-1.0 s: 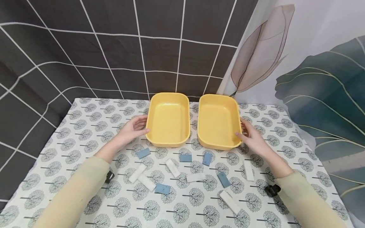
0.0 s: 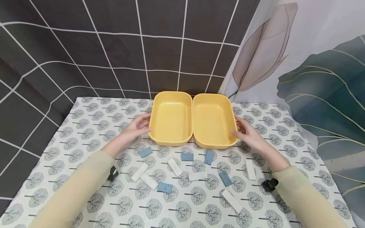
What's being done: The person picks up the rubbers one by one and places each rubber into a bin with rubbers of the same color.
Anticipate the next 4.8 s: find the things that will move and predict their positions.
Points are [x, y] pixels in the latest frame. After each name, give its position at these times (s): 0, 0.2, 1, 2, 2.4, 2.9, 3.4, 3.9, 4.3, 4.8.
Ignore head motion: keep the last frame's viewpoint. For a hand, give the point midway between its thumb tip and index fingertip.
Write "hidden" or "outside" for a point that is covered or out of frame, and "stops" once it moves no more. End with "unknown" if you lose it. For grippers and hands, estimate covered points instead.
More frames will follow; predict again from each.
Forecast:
white rectangular rubber: [250, 169] [250, 169] [250, 169] [250, 168] [250, 169] [247, 170] [245, 170] [233, 157] [218, 138] [205, 120]
right hand: [236, 123] [237, 123] [248, 151] [252, 167] [252, 167] [249, 164] [246, 166] [234, 154] [218, 135] [206, 116]

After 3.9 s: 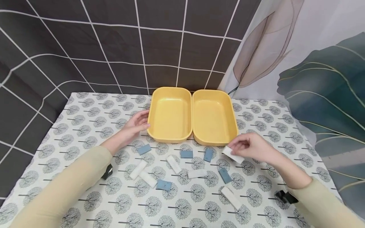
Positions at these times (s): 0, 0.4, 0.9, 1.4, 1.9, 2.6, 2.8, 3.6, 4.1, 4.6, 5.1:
white rectangular rubber: [233, 155] [218, 136] [206, 117] [193, 104] [182, 98] [176, 101] [175, 102] stops
right hand: [234, 152] [218, 132] [206, 113] [193, 100] [181, 95] [175, 98] [174, 99] [172, 101] [172, 102] [172, 101] [173, 99]

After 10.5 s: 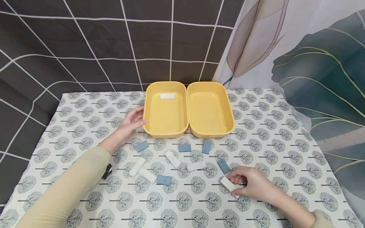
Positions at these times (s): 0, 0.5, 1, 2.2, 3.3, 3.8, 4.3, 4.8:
white rectangular rubber: [230, 187] [229, 187] [227, 187] [212, 151] [192, 119] [187, 108] [181, 100] [173, 98]
right hand: [232, 189] [230, 189] [229, 189] [214, 152] [195, 119] [190, 108] [184, 100] [176, 97]

